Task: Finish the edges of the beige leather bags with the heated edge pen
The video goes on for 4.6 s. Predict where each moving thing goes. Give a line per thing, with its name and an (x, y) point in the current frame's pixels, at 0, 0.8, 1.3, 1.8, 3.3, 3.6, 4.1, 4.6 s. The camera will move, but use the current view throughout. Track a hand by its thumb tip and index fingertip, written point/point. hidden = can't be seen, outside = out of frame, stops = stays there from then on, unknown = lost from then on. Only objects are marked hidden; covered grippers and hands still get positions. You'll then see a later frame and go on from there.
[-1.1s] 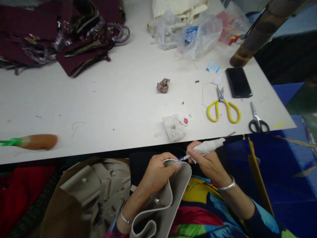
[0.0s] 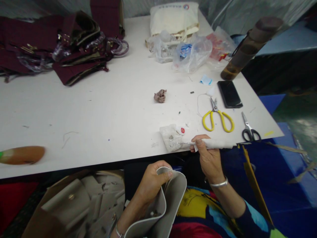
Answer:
beige leather bag: (162, 206) (161, 208) (157, 208) (153, 215) (156, 202) (157, 196) (157, 195) (154, 196)
white heated edge pen: (214, 144) (215, 146) (201, 155) (206, 153) (220, 164) (191, 139) (196, 139) (197, 161)
small white bottle with red label: (182, 130) (182, 130) (182, 130) (182, 130) (182, 130) (181, 132) (184, 135) (186, 148)
left hand: (159, 173)/(156, 173) (157, 172)/(154, 171) (156, 170)/(153, 170) (153, 171)/(149, 170) (150, 168)/(146, 169) (150, 166)/(146, 168) stops
right hand: (182, 139)/(179, 143) (181, 139)/(178, 143) (165, 148)/(166, 149) (167, 146)/(168, 148) (183, 149)/(180, 141) (169, 132)/(166, 125) (172, 133)/(169, 129) (173, 151)/(172, 147)

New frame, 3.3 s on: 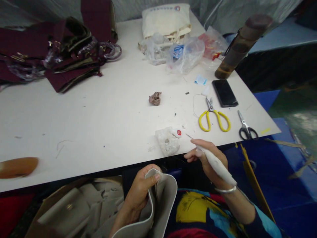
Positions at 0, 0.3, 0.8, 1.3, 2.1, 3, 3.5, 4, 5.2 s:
beige leather bag: (155, 209) (155, 202) (155, 201) (152, 202) (150, 203) (147, 205) (147, 205) (148, 207) outside
white heated edge pen: (217, 166) (188, 140) (192, 141) (194, 164) (194, 163) (192, 162) (193, 161) (196, 139) (209, 157)
small white bottle with red label: (178, 133) (178, 132) (180, 135) (182, 150) (180, 148) (178, 147) (179, 147) (179, 132) (178, 143)
left hand: (147, 173)/(144, 174) (147, 171)/(144, 173) (147, 171)/(144, 173) (145, 171)/(143, 172) (143, 170)/(141, 171) (141, 171)/(139, 172) (141, 170)/(140, 171) (143, 171)/(141, 171) (151, 188)/(147, 184)
right hand: (180, 152)/(176, 144) (165, 134)/(162, 128) (168, 135)/(165, 131) (170, 155)/(168, 150) (168, 153)/(167, 150) (166, 151)/(165, 152) (166, 150)/(165, 152) (169, 134)/(169, 132) (179, 143)/(182, 139)

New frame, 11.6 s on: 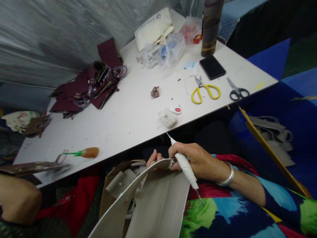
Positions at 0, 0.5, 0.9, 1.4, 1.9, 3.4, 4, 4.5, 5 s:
beige leather bag: (151, 202) (157, 202) (147, 207) (155, 188) (154, 171) (162, 159) (165, 163) (166, 166) (164, 162)
white heated edge pen: (185, 167) (197, 166) (191, 163) (179, 154) (184, 146) (183, 107) (182, 115) (178, 118) (186, 107)
right hand: (156, 167)/(158, 161) (158, 171)/(161, 160) (153, 170)/(158, 161) (151, 151)/(155, 148) (158, 140)/(158, 139) (161, 113)/(163, 115) (161, 124)/(163, 129) (159, 128)/(164, 133) (164, 112)/(166, 119)

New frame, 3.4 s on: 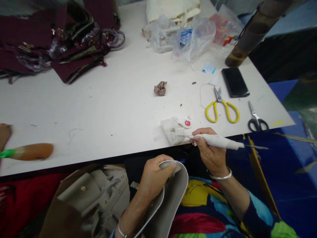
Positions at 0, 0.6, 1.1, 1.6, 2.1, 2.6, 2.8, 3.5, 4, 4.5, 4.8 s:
beige leather bag: (166, 200) (172, 210) (173, 215) (170, 207) (163, 207) (162, 210) (164, 212) (162, 216) (167, 231) outside outside
white heated edge pen: (218, 141) (211, 150) (203, 151) (225, 143) (215, 137) (207, 144) (203, 146) (201, 153) (241, 193) (223, 208) (218, 210)
left hand: (160, 165)/(160, 165) (168, 170)/(166, 170) (173, 176)/(170, 177) (164, 169)/(161, 170) (160, 166)/(155, 166) (159, 168)/(155, 167) (160, 169)/(157, 168) (159, 170)/(155, 167) (164, 176)/(157, 171) (171, 187)/(163, 178) (171, 193)/(163, 179)
right hand: (180, 136)/(179, 137) (176, 151)/(175, 155) (172, 156)/(178, 164) (185, 137)/(184, 144) (177, 132)/(177, 137) (173, 144)/(174, 150) (167, 151)/(171, 158) (165, 158)/(167, 161) (188, 177)/(182, 167) (174, 192)/(175, 183) (170, 204)/(172, 189)

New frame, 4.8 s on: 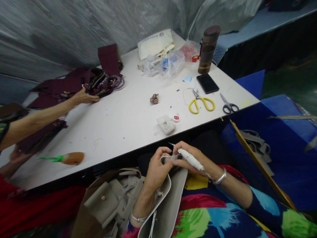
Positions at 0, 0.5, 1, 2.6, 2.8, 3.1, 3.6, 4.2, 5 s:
beige leather bag: (165, 200) (158, 200) (155, 194) hidden outside (154, 236) (156, 220) (161, 205) (164, 176)
white heated edge pen: (191, 159) (189, 164) (181, 167) (207, 181) (204, 187) (183, 183) (187, 180) (189, 166) (197, 131)
left hand: (161, 159)/(156, 153) (138, 160)/(137, 152) outside/(110, 233) unknown
right hand: (159, 161)/(161, 155) (157, 162)/(159, 159) (152, 165)/(154, 164) (165, 168)/(163, 165) (158, 180)/(157, 166) (151, 192)/(142, 175) (153, 175)/(152, 171) (157, 162)/(158, 156) (168, 128)/(167, 128)

